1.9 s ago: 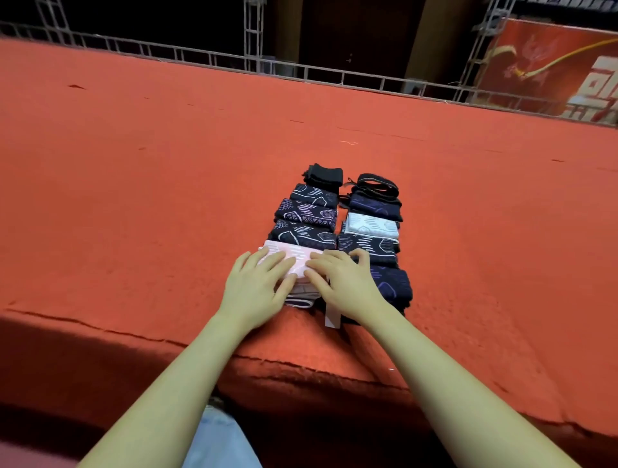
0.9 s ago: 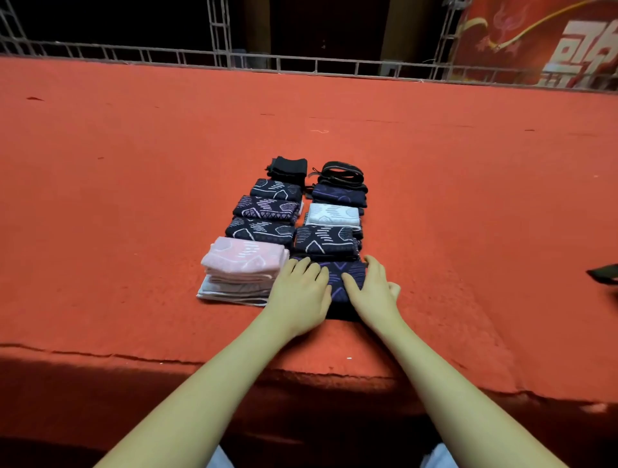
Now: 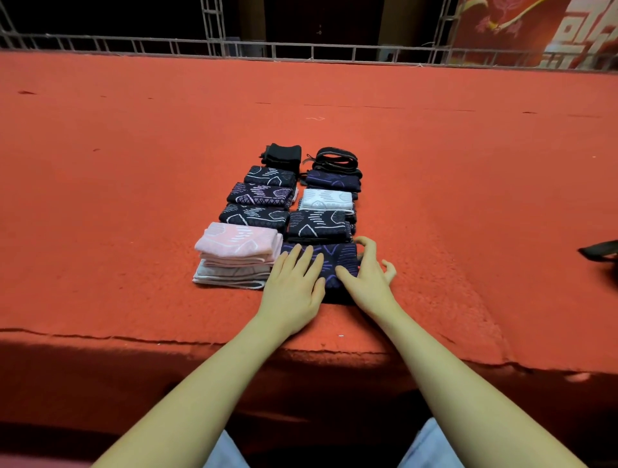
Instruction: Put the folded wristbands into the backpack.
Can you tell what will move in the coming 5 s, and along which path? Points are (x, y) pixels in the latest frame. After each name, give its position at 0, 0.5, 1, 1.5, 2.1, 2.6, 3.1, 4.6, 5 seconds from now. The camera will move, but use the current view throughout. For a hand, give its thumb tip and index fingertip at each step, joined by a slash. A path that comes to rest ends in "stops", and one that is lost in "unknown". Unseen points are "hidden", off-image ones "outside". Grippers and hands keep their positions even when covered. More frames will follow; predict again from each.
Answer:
navy wristband stack with purple pattern: (324, 267) (372, 271) (375, 275) (452, 203) outside outside outside outside outside
left hand: (318, 280)/(313, 265) (350, 262)/(335, 235) (359, 272)/(350, 246) (433, 205)/(427, 180) outside/(617, 142) outside outside (582, 203)/(556, 207) (464, 187)/(447, 193)
right hand: (338, 268)/(348, 241) (390, 269)/(393, 254) (392, 271)/(398, 260) (467, 209)/(475, 199) outside outside outside (608, 203)/(597, 207) (486, 183)/(474, 200)

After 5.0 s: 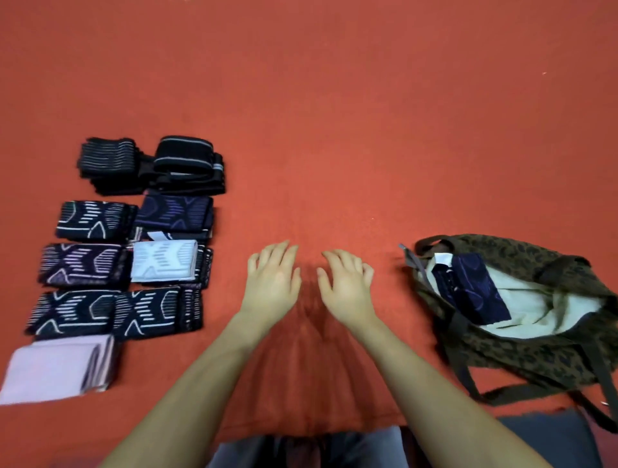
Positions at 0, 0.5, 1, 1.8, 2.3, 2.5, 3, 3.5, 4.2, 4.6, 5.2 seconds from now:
black wristband stack with white pattern: (157, 312) (157, 312) (161, 315) (205, 320) (246, 298) (328, 273) (551, 272) (516, 302) (510, 288) (518, 305) (518, 305)
left hand: (297, 271)/(290, 256) (143, 311)/(141, 302) (150, 308)/(149, 300) (196, 318)/(191, 302) (239, 291)/(231, 277) (318, 266)/(307, 249) (538, 258)/(529, 239) (519, 291)/(519, 268) (502, 275)/(497, 254) (373, 253)/(364, 237) (159, 266)/(155, 259)
right hand: (319, 268)/(322, 258) (167, 302)/(209, 284) (170, 309)/(193, 297) (217, 312)/(234, 297) (256, 290)/(273, 280) (342, 269)/(353, 258) (558, 273)/(559, 279) (525, 307)/(528, 322) (519, 272)/(513, 257) (394, 249)/(393, 244) (182, 263)/(188, 237)

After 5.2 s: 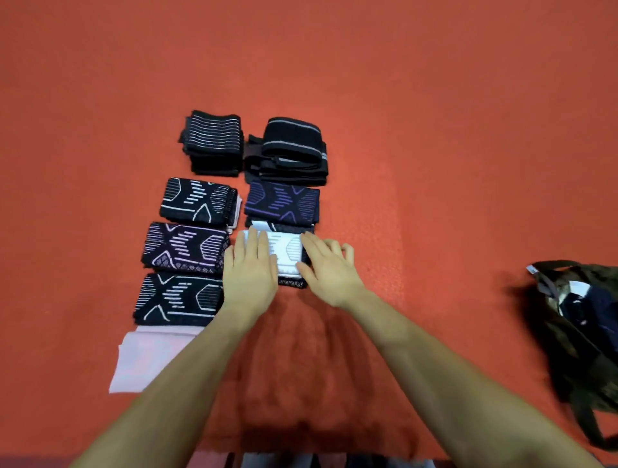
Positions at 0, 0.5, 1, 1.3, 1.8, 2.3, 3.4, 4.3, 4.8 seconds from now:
white-topped patterned wristband stack: (280, 256) (283, 266) (291, 274) (311, 282) (435, 265) outside outside outside outside
olive leopard-print bag: (584, 333) (584, 333) (584, 333) (584, 333) (584, 333) (584, 333) (606, 342) (600, 344) (597, 345)
left hand: (271, 260)/(259, 250) (273, 262)/(257, 251) (289, 269)/(270, 243) (308, 275)/(295, 260) (446, 258)/(420, 226) outside outside outside outside
right hand: (298, 260)/(301, 231) (292, 264)/(305, 238) (306, 278)/(315, 263) (321, 285)/(329, 267) (461, 275)/(465, 258) outside outside outside outside

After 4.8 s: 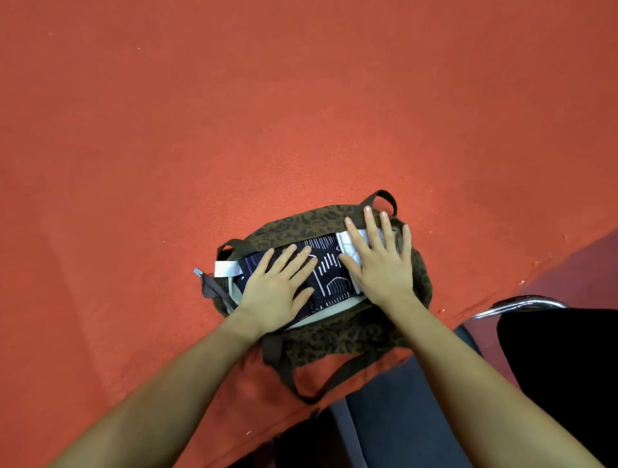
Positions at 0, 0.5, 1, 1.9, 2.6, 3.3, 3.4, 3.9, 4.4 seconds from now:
navy wristband stack with purple pattern: outside outside outside outside outside (221, 275) (247, 275) (269, 288) (260, 289)
left hand: (308, 287)/(306, 261) (248, 282)/(246, 255) outside outside outside (200, 264)/(207, 246) (237, 257)/(244, 238) (259, 278)/(259, 245) (231, 280)/(234, 246)
right hand: (343, 253)/(352, 222) (282, 256)/(286, 233) (7, 334)/(15, 310) outside outside (217, 272)/(248, 257) (248, 267)/(276, 259) (281, 285)/(302, 293) (260, 278)/(270, 242)

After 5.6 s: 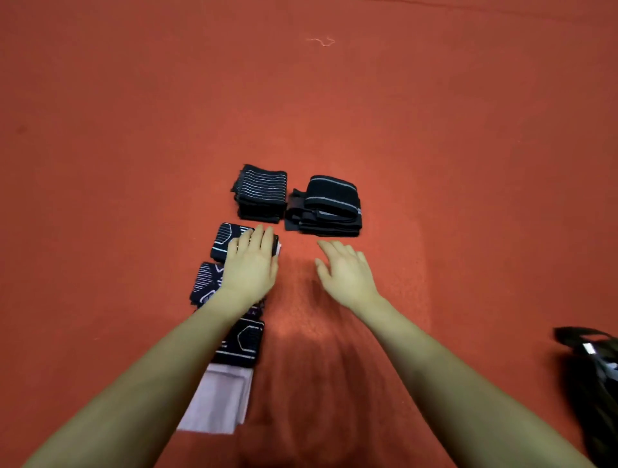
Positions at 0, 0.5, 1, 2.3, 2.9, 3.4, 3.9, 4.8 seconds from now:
black wristband stack with white pattern: (243, 245) (248, 247) (270, 257) (353, 312) outside outside stops
left hand: (273, 259)/(264, 230) (249, 243)/(234, 222) (269, 261)/(261, 238) (354, 306)/(341, 288) outside outside outside (430, 309)/(414, 292)
right hand: (317, 257)/(319, 235) (256, 252)/(267, 226) (278, 264)/(289, 249) (366, 312)/(373, 306) outside outside outside (466, 308)/(462, 289)

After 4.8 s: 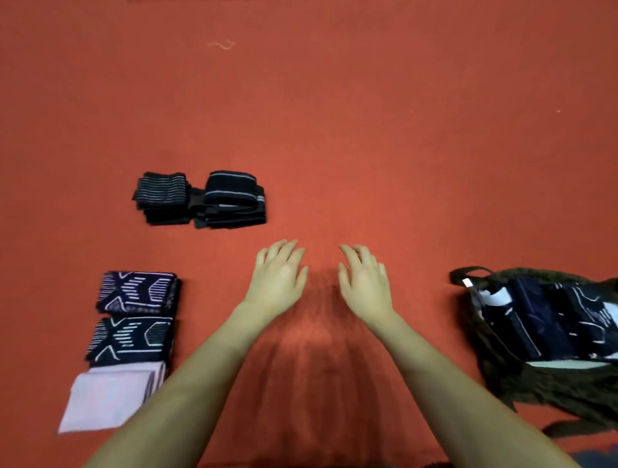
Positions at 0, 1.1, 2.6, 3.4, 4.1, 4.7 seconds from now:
black wristband stack with pink pattern: (138, 293) (142, 293) (432, 264) outside outside outside
olive leopard-print bag: (550, 338) (550, 338) (550, 338) (550, 338) (527, 342) (527, 337)
left hand: (305, 273)/(299, 262) (140, 290)/(139, 277) (423, 265)/(406, 238) outside outside outside/(615, 293)
right hand: (340, 267)/(341, 251) (155, 296)/(168, 275) (440, 273)/(444, 247) outside outside outside/(611, 264)

